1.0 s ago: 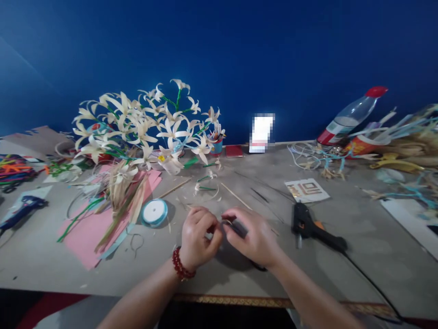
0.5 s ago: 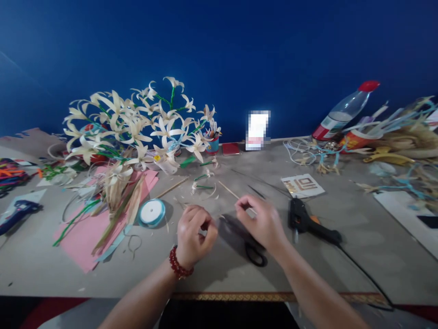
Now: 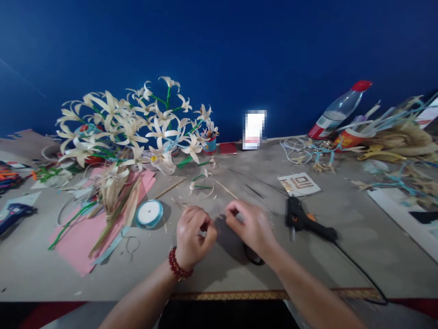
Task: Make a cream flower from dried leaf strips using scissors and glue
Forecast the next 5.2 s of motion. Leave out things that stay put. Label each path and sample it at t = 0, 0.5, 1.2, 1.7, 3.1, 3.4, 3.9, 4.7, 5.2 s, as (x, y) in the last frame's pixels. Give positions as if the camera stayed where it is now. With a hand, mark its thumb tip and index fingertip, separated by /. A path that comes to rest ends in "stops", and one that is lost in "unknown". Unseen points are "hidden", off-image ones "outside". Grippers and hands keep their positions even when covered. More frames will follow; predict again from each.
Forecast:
short cream leaf petal: hidden hidden (220, 224) (220, 231) (225, 234) (220, 235) (221, 232) (225, 233) (223, 234)
left hand: (209, 221)/(210, 232) (210, 223)/(210, 234) (209, 225)/(219, 220) (217, 224)/(214, 229) (210, 226)/(210, 231) (219, 236)/(218, 237) (217, 227)/(217, 229) (217, 230)/(215, 235) (219, 232)/(217, 234)
right hand: (229, 213)/(228, 216) (223, 218)/(222, 224) (224, 229)/(227, 230) (223, 230)/(229, 234) (230, 233)/(233, 236) (222, 234)/(229, 237) (225, 230)/(230, 234) (231, 230)/(234, 232) (225, 232)/(229, 234)

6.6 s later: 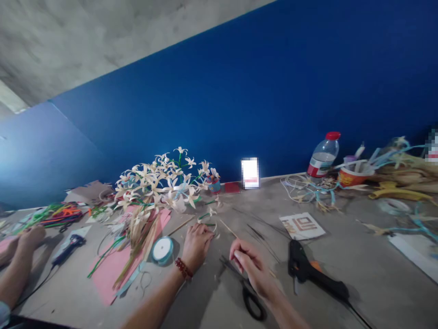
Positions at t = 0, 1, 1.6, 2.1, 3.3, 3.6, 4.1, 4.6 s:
black-handled scissors: (245, 287) (245, 287) (245, 287) (245, 287) (245, 295) (239, 293) (223, 305) (223, 304)
long cream dried leaf strip: hidden (214, 247) (204, 256) (194, 258) (188, 259) (188, 257) stops
left hand: (211, 237)/(215, 239) (200, 254)/(201, 261) (182, 255)/(185, 259) (201, 270)/(203, 279) (192, 265)/(192, 270) (191, 263)/(191, 267) (195, 261)/(197, 263) (195, 261)/(197, 265)
right hand: (233, 251)/(233, 262) (224, 241)/(223, 246) (217, 261)/(224, 272) (205, 269)/(213, 280) (259, 306)/(256, 300) (239, 299)/(245, 303) (217, 315)/(227, 311) (213, 313)/(228, 314)

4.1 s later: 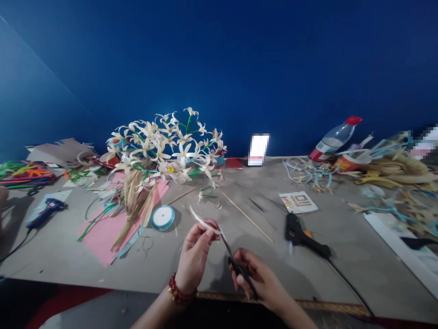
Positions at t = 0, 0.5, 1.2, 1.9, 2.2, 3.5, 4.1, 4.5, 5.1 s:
black-handled scissors: (235, 265) (235, 264) (238, 263) (238, 268) (238, 269) (235, 267) (233, 239) (249, 227) (251, 231)
long cream dried leaf strip: (205, 223) (205, 224) (212, 231) (216, 228) (216, 229) (210, 238) (223, 249) (226, 242) (226, 236)
left hand: (211, 230)/(213, 231) (212, 230)/(212, 233) (217, 242)/(217, 255) (223, 243)/(218, 254) (222, 244)/(219, 255) (214, 246)/(211, 258) (219, 260)/(219, 264) (226, 248)/(224, 247) (228, 238)/(226, 239)
right hand: (235, 274)/(236, 268) (229, 273)/(237, 271) (240, 277)/(245, 270) (240, 280)/(244, 277) (238, 278)/(243, 277) (230, 276)/(245, 275) (220, 257)/(229, 242) (231, 236)/(236, 233) (230, 242)/(237, 235)

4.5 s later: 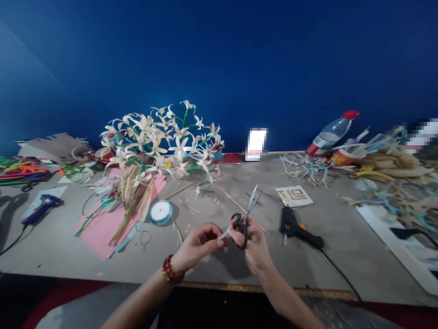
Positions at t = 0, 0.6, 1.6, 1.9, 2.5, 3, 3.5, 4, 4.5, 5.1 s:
black-handled scissors: (245, 219) (248, 224) (234, 251) (235, 251) (238, 251) (237, 252) (238, 252) (239, 251) (244, 239) (249, 231)
long cream dried leaf strip: (223, 235) (223, 229) (214, 222) (214, 220) (218, 228) (218, 228) (218, 227) (219, 228) (220, 236) (227, 240)
left hand: (222, 240)/(221, 240) (224, 231)/(222, 232) (217, 224)/(214, 226) (217, 224)/(214, 227) (222, 232)/(216, 239) (222, 234)/(216, 240) (221, 234)/(215, 239) (222, 233)/(216, 238) (221, 241)/(219, 244) (222, 242)/(227, 245)
right hand: (228, 229)/(233, 226) (226, 235)/(234, 228) (229, 266)/(240, 259) (228, 264)/(242, 260) (234, 269)/(249, 261) (233, 269)/(248, 261) (233, 269)/(248, 261) (232, 267)/(248, 260) (235, 254)/(245, 247) (228, 241)/(236, 232)

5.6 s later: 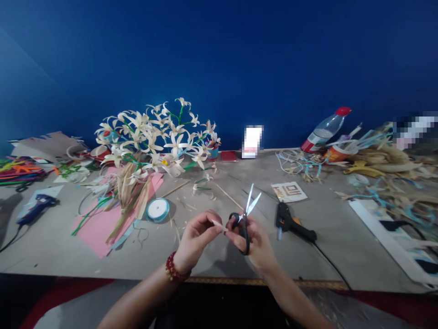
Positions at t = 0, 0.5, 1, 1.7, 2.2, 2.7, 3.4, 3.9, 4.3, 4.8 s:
black-handled scissors: hidden (228, 244) (222, 238) (227, 241) (235, 241) (233, 236) (228, 246) stops
long cream dried leaf strip: (220, 226) (213, 218) (212, 218) (210, 218) (210, 218) (215, 223) (222, 219) (226, 220) (232, 229) (231, 231)
thin wooden skewer: (231, 199) (231, 199) (231, 199) (231, 199) (231, 199) (231, 199) (235, 202) (222, 211) (219, 224) (219, 228)
left hand: (222, 227)/(218, 230) (215, 220)/(211, 222) (213, 220)/(210, 221) (214, 220)/(209, 220) (213, 219)/(209, 220) (218, 224)/(215, 227) (220, 220)/(218, 225) (225, 222)/(221, 227) (229, 234)/(227, 239) (224, 235)/(224, 243)
right hand: (228, 231)/(235, 224) (232, 260)/(238, 252) (231, 258)/(238, 251) (230, 260)/(242, 253) (235, 247)/(244, 249) (235, 241)/(240, 233) (242, 214)/(242, 213) (242, 223)/(241, 229) (231, 230)/(237, 247) (229, 235)/(234, 253)

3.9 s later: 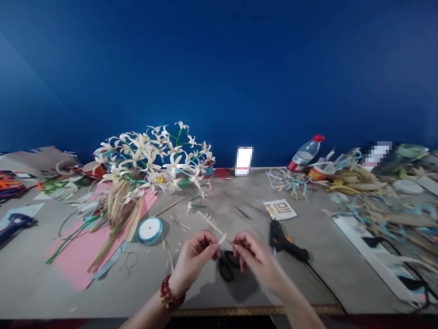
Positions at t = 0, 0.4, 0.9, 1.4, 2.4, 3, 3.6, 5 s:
long cream dried leaf strip: (222, 240) (228, 250) (228, 252) (219, 248) (221, 253) (222, 252) (220, 264) (230, 254)
thin wooden skewer: (219, 231) (217, 245) (218, 249) (253, 260) (228, 240) (247, 272) (220, 259) (221, 249)
left hand: (221, 242)/(217, 248) (225, 256)/(224, 261) (221, 256)/(221, 266) (212, 251)/(211, 258) (212, 252)/(211, 259) (213, 254)/(213, 262) (216, 261)/(216, 268) (224, 256)/(227, 258)
right hand: (238, 243)/(236, 249) (227, 251)/(233, 270) (225, 256)/(230, 277) (249, 264)/(253, 292) (236, 251)/(234, 272) (249, 269)/(256, 306) (229, 268)/(241, 303) (230, 257)/(235, 276)

